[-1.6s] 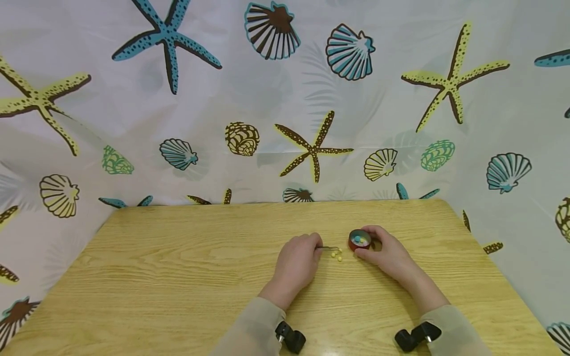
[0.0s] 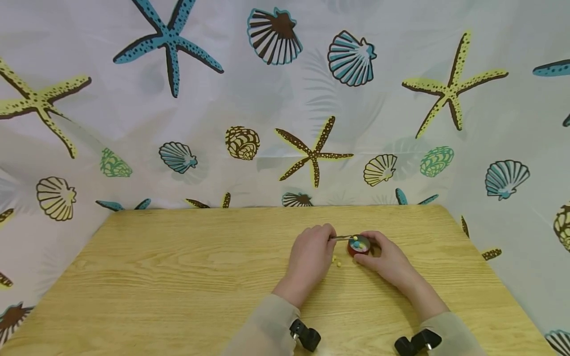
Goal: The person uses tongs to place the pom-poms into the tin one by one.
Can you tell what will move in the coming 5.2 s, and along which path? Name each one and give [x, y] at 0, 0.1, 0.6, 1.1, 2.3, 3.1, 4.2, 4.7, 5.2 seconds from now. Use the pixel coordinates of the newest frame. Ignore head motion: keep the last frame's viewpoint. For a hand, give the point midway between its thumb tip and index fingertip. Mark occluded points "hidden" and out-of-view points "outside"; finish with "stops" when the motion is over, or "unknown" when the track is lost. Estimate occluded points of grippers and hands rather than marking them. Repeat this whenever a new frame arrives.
small metal tongs: [342, 237] [342, 238] [342, 240] [337, 239] [327, 258] [326, 260] [337, 239] stops
yellow pom-pom: [338, 264] [338, 264] [338, 264] [338, 264] [338, 264] [339, 264] [350, 239] [354, 240] hidden
left hand: [316, 234] [316, 234] [316, 235] [311, 234] [301, 252] [301, 254] [311, 235] [316, 234] [315, 232]

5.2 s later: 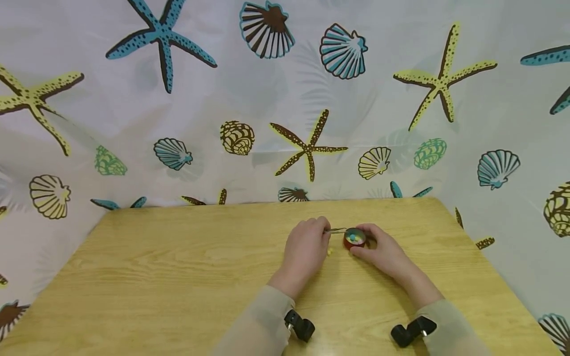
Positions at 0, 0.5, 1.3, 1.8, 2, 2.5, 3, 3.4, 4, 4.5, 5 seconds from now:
small metal tongs: [335, 230] [322, 235] [319, 244] [318, 245] [318, 245] [316, 245] [314, 245] [313, 245] [310, 243] [309, 245] [307, 237]
yellow pom-pom: [330, 250] [330, 250] [330, 250] [330, 250] [330, 250] [330, 250] [330, 250] [330, 250] [330, 250] [323, 248] [321, 238]
left hand: [311, 226] [299, 231] [296, 239] [296, 240] [295, 240] [294, 240] [292, 240] [291, 240] [288, 239] [288, 240] [287, 234]

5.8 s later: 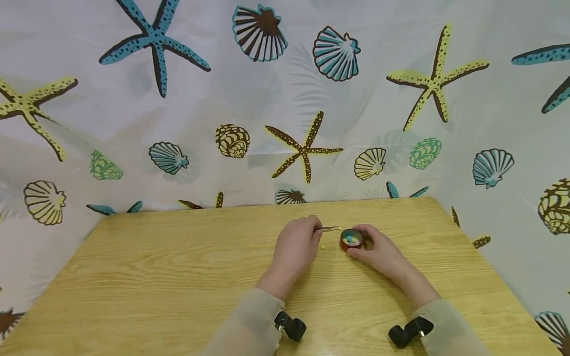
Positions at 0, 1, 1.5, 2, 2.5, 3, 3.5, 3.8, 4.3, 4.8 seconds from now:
small metal tongs: [327, 228] [336, 233] [328, 230] [308, 232] [310, 238] [310, 242] [310, 244] [311, 244] [310, 244] [319, 235]
yellow pom-pom: [322, 246] [322, 246] [322, 246] [322, 246] [322, 246] [322, 246] [322, 246] [318, 248] [318, 247] [327, 235]
left hand: [303, 227] [311, 229] [303, 227] [286, 230] [287, 235] [287, 238] [287, 241] [288, 241] [287, 240] [295, 232]

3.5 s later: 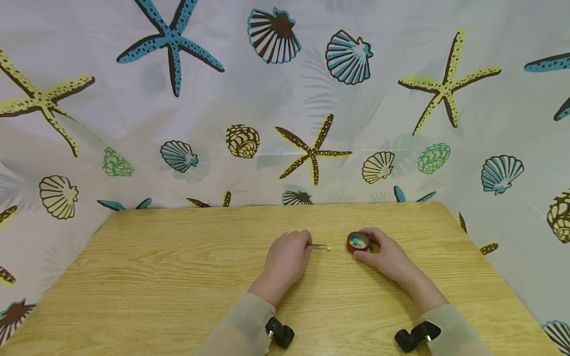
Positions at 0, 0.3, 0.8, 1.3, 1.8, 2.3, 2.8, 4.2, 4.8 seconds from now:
small metal tongs: [316, 245] [317, 246] [317, 246] [325, 236] [344, 234] [345, 238] [345, 236] [297, 239] [294, 245]
yellow pom-pom: [329, 248] [329, 249] [328, 248] [338, 236] [356, 234] [356, 241] hidden hidden hidden
left hand: [294, 241] [295, 242] [294, 241] [301, 233] [318, 230] [319, 233] [318, 232] [276, 236] [274, 241]

